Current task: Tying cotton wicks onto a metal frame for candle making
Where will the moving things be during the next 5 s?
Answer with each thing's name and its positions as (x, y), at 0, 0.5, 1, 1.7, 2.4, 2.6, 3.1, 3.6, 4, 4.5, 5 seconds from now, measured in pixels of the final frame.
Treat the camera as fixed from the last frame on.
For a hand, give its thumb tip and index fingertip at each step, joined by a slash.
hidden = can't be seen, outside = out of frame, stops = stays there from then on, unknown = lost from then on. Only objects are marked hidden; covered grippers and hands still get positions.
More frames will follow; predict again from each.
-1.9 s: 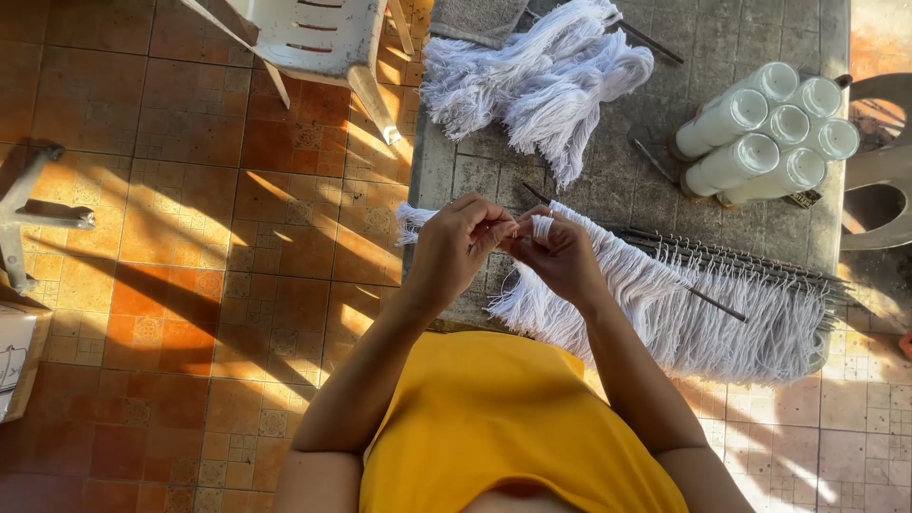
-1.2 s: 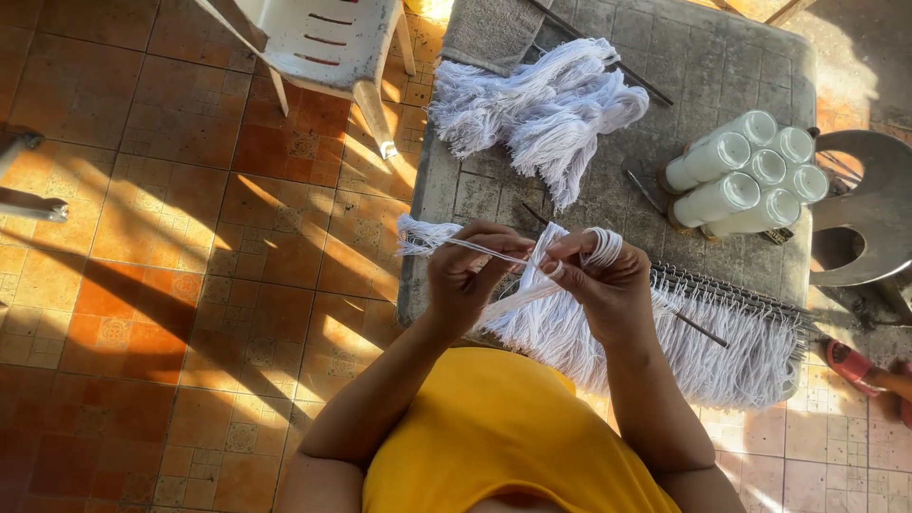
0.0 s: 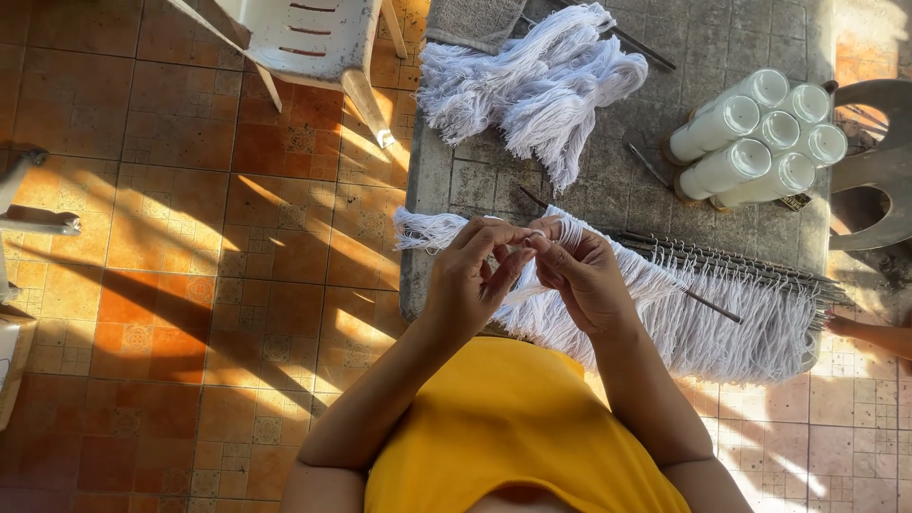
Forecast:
bunch of looped white cotton wicks: (567, 237) (552, 239) (558, 234) (525, 267) (544, 253) (585, 255) (502, 239) (545, 242) (503, 240) (544, 253) (509, 245)
left hand: (526, 254)/(524, 239) (507, 239)/(512, 248) (497, 241)/(499, 250) (509, 240)/(517, 231) (539, 272)/(531, 294) (483, 281)/(481, 284) (473, 238)/(477, 236) (464, 232)/(475, 230) (462, 234)/(472, 230) (462, 231)/(475, 227) (456, 237)/(468, 230)
right hand: (536, 242)/(535, 246) (538, 236)/(528, 256) (536, 244)/(521, 244) (549, 245)/(547, 263) (559, 218)/(529, 220) (635, 215)/(616, 216) (493, 250)/(496, 242) (520, 252)/(524, 251) (480, 248)/(487, 249) (517, 262)/(525, 261) (487, 255)/(498, 260)

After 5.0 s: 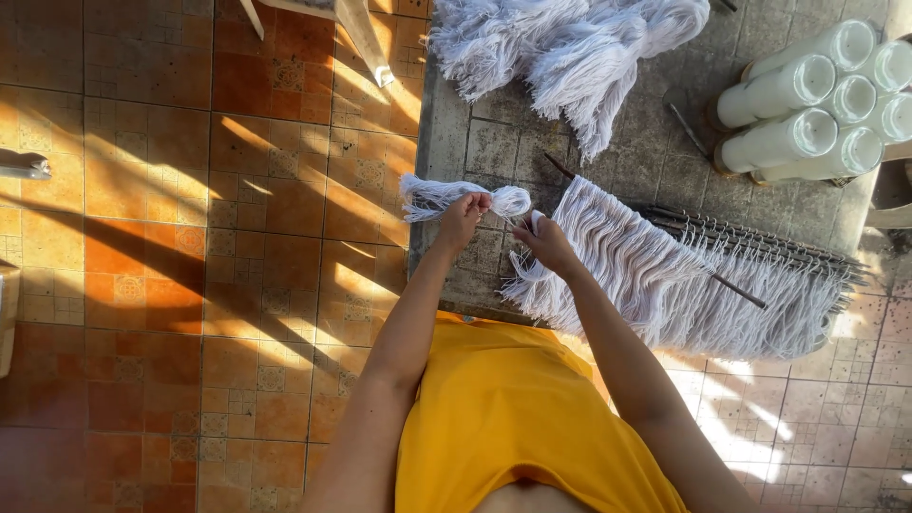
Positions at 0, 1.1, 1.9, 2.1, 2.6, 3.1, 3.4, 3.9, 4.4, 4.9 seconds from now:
bunch of looped white cotton wicks: (536, 222) (580, 286) (614, 274) (634, 277) (627, 269) (631, 269) (643, 268) (643, 270) (545, 298) (663, 245)
single white cotton wick: (506, 219) (532, 268) (602, 251) (596, 258) (586, 265) (586, 272) (571, 282) (572, 281) (540, 287) (553, 237)
left hand: (475, 208)/(488, 200) (553, 197)/(560, 219) (613, 261)/(604, 266) (593, 274)/(583, 282) (587, 275)/(579, 275) (569, 274)/(568, 277) (549, 256)/(554, 262) (558, 270)/(547, 258) (551, 261)/(539, 254) (469, 227)/(466, 200)
right hand: (511, 233)/(521, 238) (554, 290)/(553, 293) (596, 258)/(582, 256) (609, 255)/(592, 242) (601, 251)/(587, 251) (638, 243)/(626, 237) (613, 259)/(600, 258) (609, 263)/(599, 261) (533, 320)/(532, 313) (635, 248)/(636, 247)

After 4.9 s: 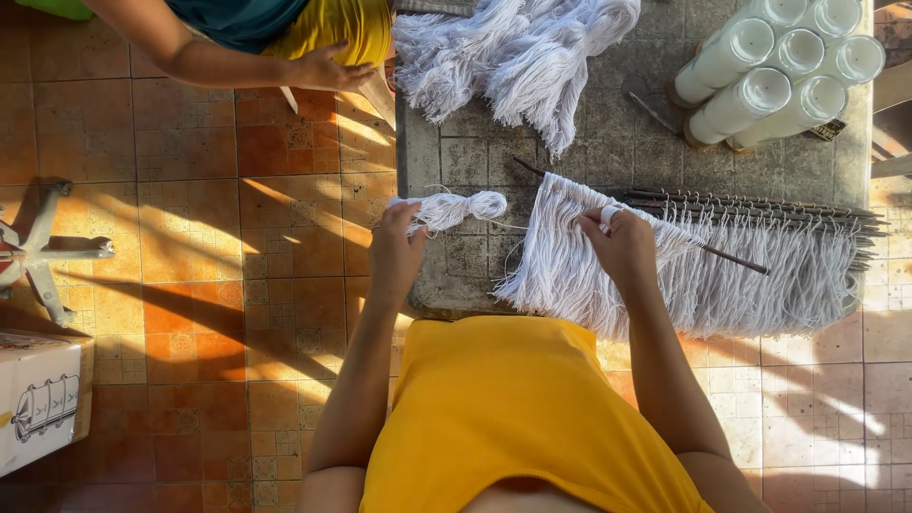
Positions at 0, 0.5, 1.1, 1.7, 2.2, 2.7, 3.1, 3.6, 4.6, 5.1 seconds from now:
bunch of looped white cotton wicks: (607, 217) (547, 291) (567, 250) (557, 247) (566, 235) (608, 236) (641, 232) (603, 225) (537, 228) (552, 231)
single white cotton wick: (502, 225) (461, 262) (510, 236) (520, 246) (528, 236) (536, 207) (542, 209) (527, 224) (471, 251) (461, 270)
left hand: (422, 227)/(417, 204) (438, 210)/(437, 208) (503, 192)/(503, 196) (526, 241)/(525, 239) (527, 241)/(533, 241) (445, 217)/(460, 208) (445, 216)/(448, 209) (452, 205)/(452, 200) (495, 243)/(495, 235) (488, 245)/(495, 226)
right hand: (581, 224)/(584, 223) (528, 315)/(519, 316) (538, 243)/(528, 238) (537, 239)/(526, 233) (545, 225)/(543, 229) (654, 188)/(645, 188) (677, 190)/(668, 187) (583, 221)/(582, 221) (478, 258)/(483, 253) (492, 246)/(502, 241)

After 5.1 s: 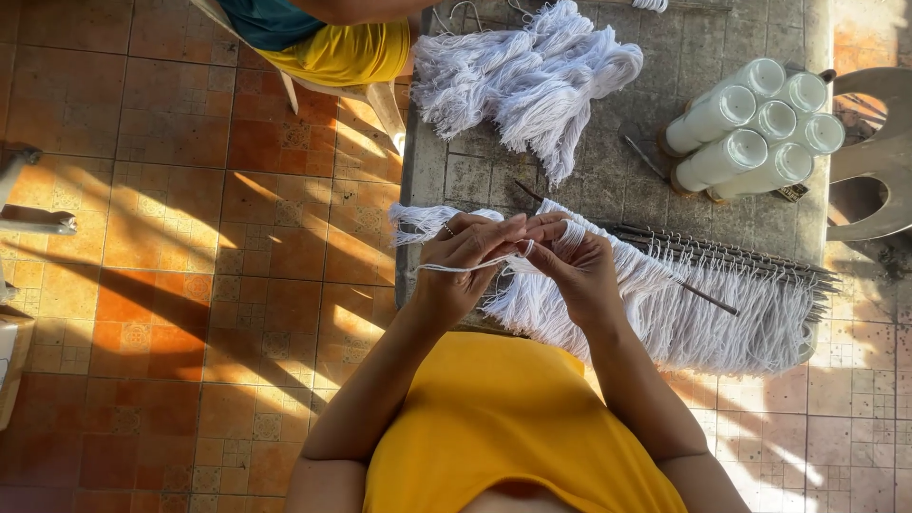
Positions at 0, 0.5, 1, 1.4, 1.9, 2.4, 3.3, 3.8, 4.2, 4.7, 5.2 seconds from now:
bunch of looped white cotton wicks: (570, 238) (579, 236) (568, 241) (572, 244) (568, 244) (558, 243) (573, 247) (572, 245) (550, 255) (563, 253) (563, 244)
single white cotton wick: (482, 265) (528, 238) (527, 254) (528, 246) (525, 243) (537, 251) (518, 250) (518, 256) (512, 263) (513, 261) (519, 253)
left hand: (513, 243)/(525, 222) (519, 246)/(517, 241) (535, 256)/(540, 240) (522, 253)/(528, 235) (516, 251)/(514, 230) (536, 249)/(539, 240) (494, 232)/(487, 227) (504, 259)/(504, 249) (504, 269)/(506, 253) (501, 273)/(503, 258) (505, 264)/(505, 249)
right hand: (512, 246)/(520, 244) (527, 242)/(535, 240) (539, 251)/(538, 250) (529, 249)/(531, 250) (531, 245)/(532, 250) (541, 246)/(533, 251) (540, 254)/(534, 258) (532, 254)/(523, 253) (506, 282)/(516, 277) (516, 268)/(524, 269) (535, 261)/(537, 267)

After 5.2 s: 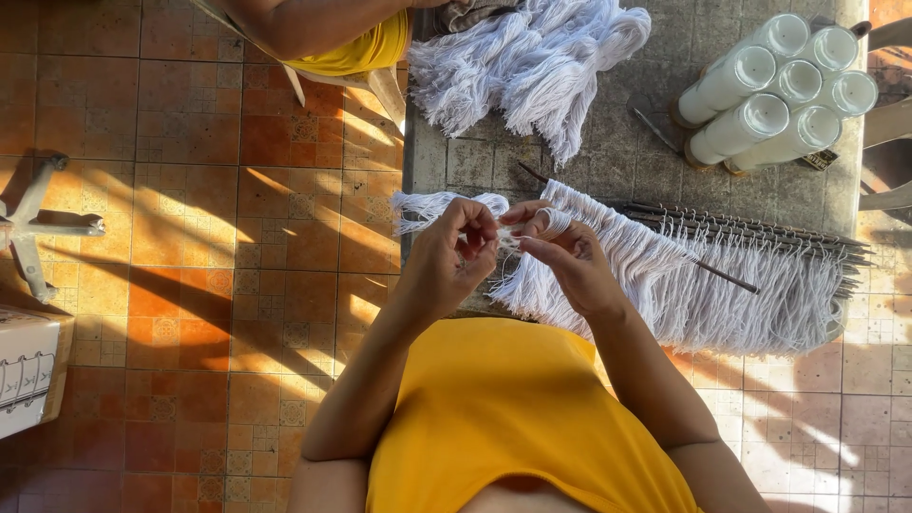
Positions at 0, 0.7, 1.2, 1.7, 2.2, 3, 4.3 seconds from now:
bunch of looped white cotton wicks: (553, 224) (546, 236) (543, 240) (639, 230) (500, 214) (495, 208) (589, 202)
left hand: (493, 247)/(492, 231) (514, 242)/(506, 238) (530, 250)/(495, 217) (473, 255)/(466, 264) (475, 216)/(473, 212) (471, 208)/(473, 204) (530, 181)/(557, 184)
right hand: (524, 242)/(527, 248) (573, 207)/(557, 212) (574, 211)/(537, 205) (707, 190)/(689, 201) (492, 224)/(490, 210) (486, 217)/(483, 209) (537, 211)/(542, 202)

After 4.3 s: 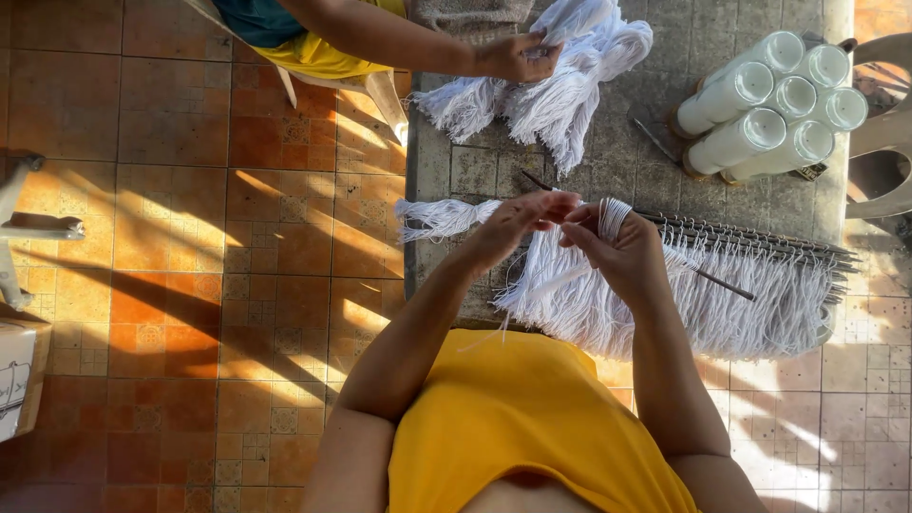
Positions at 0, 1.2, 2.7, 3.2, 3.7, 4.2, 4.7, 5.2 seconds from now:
bunch of looped white cotton wicks: (613, 221) (541, 304) (591, 246) (644, 240) (648, 240) (577, 227) (562, 252) (605, 235)
single white cotton wick: (567, 214) (487, 274) (534, 271) (519, 251) (549, 221) (534, 233) (530, 251) (532, 241)
left hand: (551, 198)/(574, 200) (480, 209)/(494, 220) (519, 294)/(529, 301) (470, 266)/(479, 261) (463, 219)/(464, 217) (513, 231)/(519, 225) (524, 254)/(535, 247) (522, 247)/(521, 235)
right hand: (561, 229)/(565, 220) (518, 310)/(516, 311) (556, 240)/(555, 255) (645, 206)/(635, 205) (623, 226)/(621, 224) (522, 239)/(529, 227) (497, 273)/(505, 257) (541, 242)/(553, 238)

